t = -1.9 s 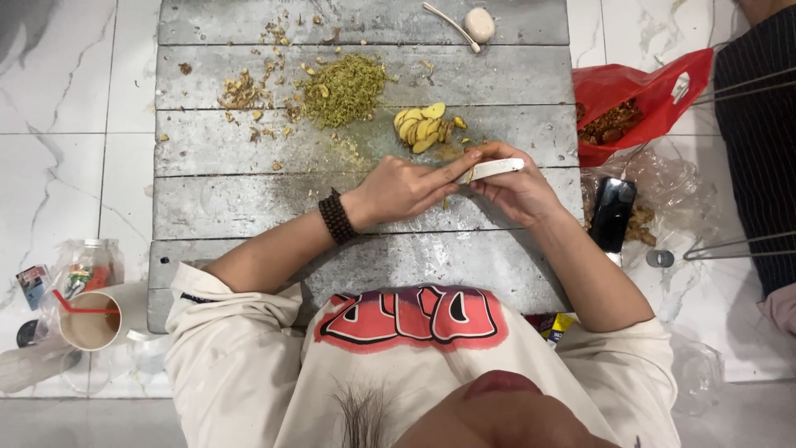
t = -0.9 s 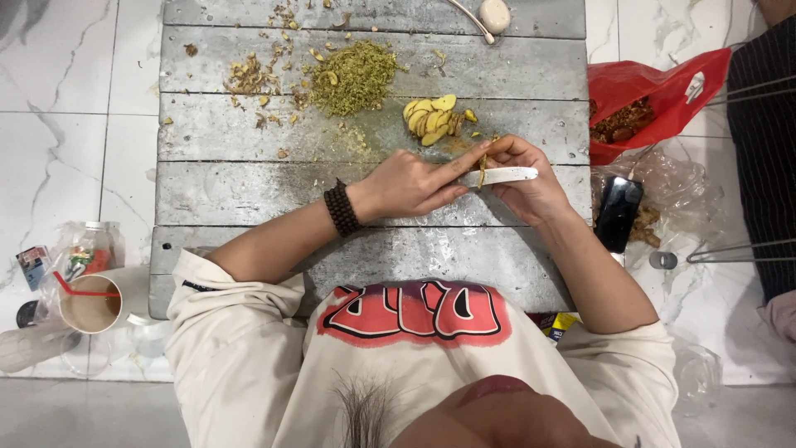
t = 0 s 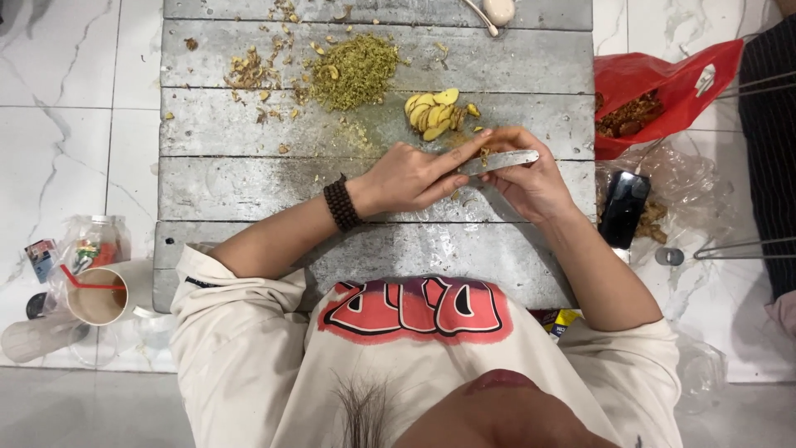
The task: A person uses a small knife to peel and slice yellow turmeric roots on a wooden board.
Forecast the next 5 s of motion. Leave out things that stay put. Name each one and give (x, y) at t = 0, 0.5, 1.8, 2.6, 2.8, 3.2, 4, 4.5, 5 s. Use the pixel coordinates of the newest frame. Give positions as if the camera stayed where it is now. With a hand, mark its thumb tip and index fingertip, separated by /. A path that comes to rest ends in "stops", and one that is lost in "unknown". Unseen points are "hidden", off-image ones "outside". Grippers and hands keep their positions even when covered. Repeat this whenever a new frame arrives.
small knife with yellow handle: (463, 168) (468, 168) (354, 152) (435, 177) (390, 143) (353, 121) (458, 166) (378, 90) (456, 163)
small turmeric piece: (484, 159) (486, 161) hidden (482, 137) (522, 141) (511, 141) (495, 141) (486, 142) (487, 147)
left hand: (463, 176)/(487, 135) (465, 176)/(491, 142) (393, 121)/(401, 85) (437, 195)/(426, 197) (380, 162)/(376, 151) (354, 138)/(347, 122) (462, 169)/(485, 119) (409, 81)/(410, 35) (467, 168)/(495, 121)
right hand: (493, 166)/(497, 136) (493, 166)/(503, 117) (661, 126)/(693, 90) (490, 133)/(480, 107) (532, 141)/(527, 127) (722, 46)/(746, 37) (505, 145)/(505, 126) (497, 146)/(496, 128) (500, 157)/(501, 126)

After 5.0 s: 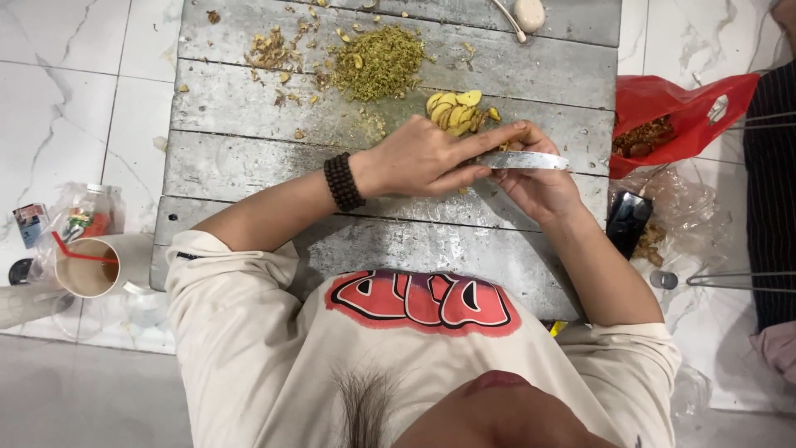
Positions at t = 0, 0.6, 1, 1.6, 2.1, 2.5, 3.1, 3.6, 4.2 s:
small knife with yellow handle: (475, 161) (478, 162) (424, 117) (392, 62) (474, 159) (482, 154) (376, 70) (450, 137) (471, 165)
small turmeric piece: (502, 149) (501, 153) (499, 155) (506, 134) (506, 145) (503, 144) (500, 144) (496, 143) (496, 155)
left hand: (485, 167)/(518, 123) (481, 168)/(513, 135) (438, 88)/(456, 59) (412, 50)/(419, 60) (485, 164)/(514, 114) (485, 154)/(511, 126) (398, 25)/(424, 44) (480, 142)/(488, 75) (489, 170)/(519, 124)
right hand: (515, 161)/(518, 130) (509, 167)/(516, 137) (507, 159)/(510, 143) (514, 142)/(516, 120) (514, 150)/(515, 127) (507, 161)/(514, 138) (507, 149)/(500, 113) (502, 152)/(498, 126) (503, 160)/(496, 133)

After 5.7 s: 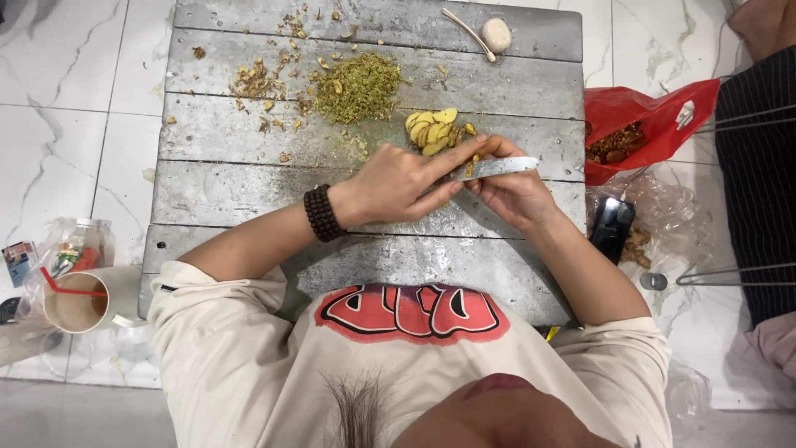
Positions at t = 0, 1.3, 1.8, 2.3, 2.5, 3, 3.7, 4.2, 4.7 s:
small knife with yellow handle: (450, 175) (446, 163) (354, 64) (368, 96) (366, 92) (407, 138) (458, 181) (474, 181) (480, 181)
small turmeric piece: (470, 165) (466, 173) (511, 127) (512, 123) (514, 127) (530, 133) (522, 170) (514, 168) (518, 165)
left hand: (454, 182)/(480, 139) (451, 170)/(479, 141) (353, 36)/outside (379, 92)/(383, 46) (376, 87)/(379, 87) (420, 130)/(454, 82) (453, 179)/(493, 155) (469, 179)/(509, 160) (471, 183)/(510, 162)
right hand: (485, 171)/(486, 149) (475, 170)/(483, 156) (518, 136)/(512, 122) (523, 128)/(515, 120) (523, 134)/(515, 125) (534, 141)/(532, 128) (524, 182)/(528, 164) (517, 176)/(517, 171) (518, 175)/(519, 172)

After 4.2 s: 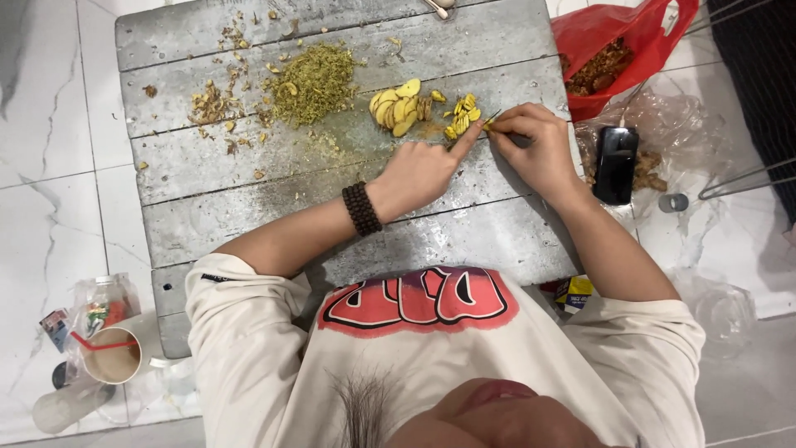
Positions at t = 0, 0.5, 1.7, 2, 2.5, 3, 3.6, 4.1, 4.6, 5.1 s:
small knife with yellow handle: (448, 152) (455, 150) (455, 147) (455, 147) (455, 144) (454, 145) (456, 149) (399, 139) (375, 143) (378, 145)
left hand: (443, 151)/(479, 120) (446, 154)/(482, 122) (452, 154)/(484, 116) (450, 153)/(484, 120) (447, 150)/(479, 117) (447, 155)/(479, 117) (447, 157)/(479, 121) (398, 145)/(418, 105) (377, 143)/(377, 94) (386, 150)/(391, 116)
right hand: (494, 134)/(492, 130) (495, 132)/(495, 129) (496, 130)/(496, 125) (495, 130)/(495, 125) (493, 127)/(494, 126) (497, 133)/(495, 127) (495, 137)/(490, 127) (486, 133)/(483, 124) (424, 122)/(413, 101) (425, 119)/(419, 110)

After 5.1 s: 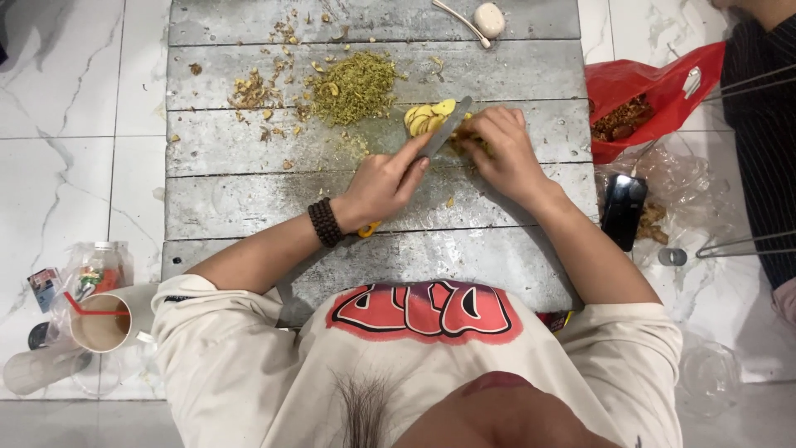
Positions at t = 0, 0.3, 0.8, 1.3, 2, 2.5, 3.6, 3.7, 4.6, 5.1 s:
small knife with yellow handle: (419, 159) (453, 161) (450, 186) (447, 184) (452, 180) (450, 180) (450, 178) (452, 175) (455, 183) (457, 182)
brown-skinned turmeric piece: (458, 142) (484, 158) (477, 162) (479, 159) (477, 164) (476, 166) (475, 166) (472, 168) (471, 174) (467, 176)
left hand: (426, 165)/(437, 134) (456, 169)/(479, 133) (461, 190)/(476, 142) (462, 189)/(476, 138) (460, 185)/(482, 145) (461, 188)/(480, 142) (457, 185)/(477, 143) (454, 181)/(477, 146) (459, 191)/(482, 149) (459, 189)/(483, 152)
right hand: (463, 143)/(460, 133) (490, 150)/(489, 130) (491, 166)/(486, 153) (491, 166)/(489, 157) (488, 172)/(491, 156) (493, 170)/(487, 153) (490, 168)/(483, 154) (492, 172)/(489, 156) (484, 174)/(478, 156) (481, 175)/(477, 153)

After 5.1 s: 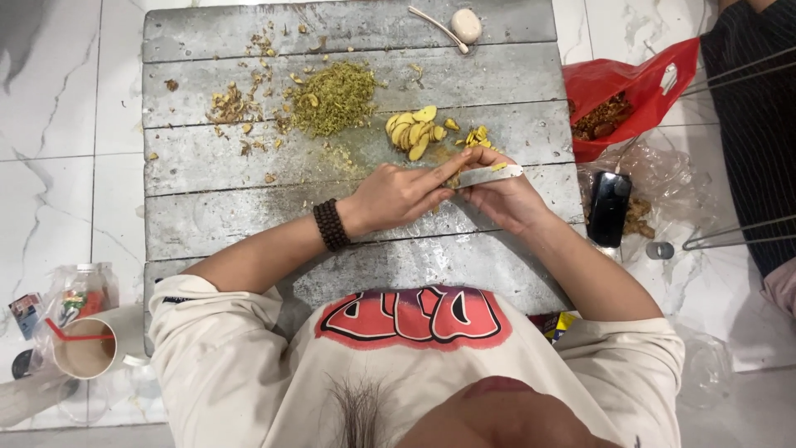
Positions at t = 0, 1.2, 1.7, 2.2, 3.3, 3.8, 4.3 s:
small knife with yellow handle: (445, 184) (446, 184) (447, 181) (445, 186) (449, 179) (449, 183) (338, 112)
brown-skinned turmeric piece: (455, 179) (456, 185) (457, 178) (457, 181) (453, 178) (454, 183) (465, 163)
left hand: (448, 191)/(469, 153) (446, 190)/(467, 159) (446, 186)/(466, 157) (448, 195)/(469, 158) (444, 185)/(468, 151) (444, 190)/(467, 157) (321, 78)/(331, 31)

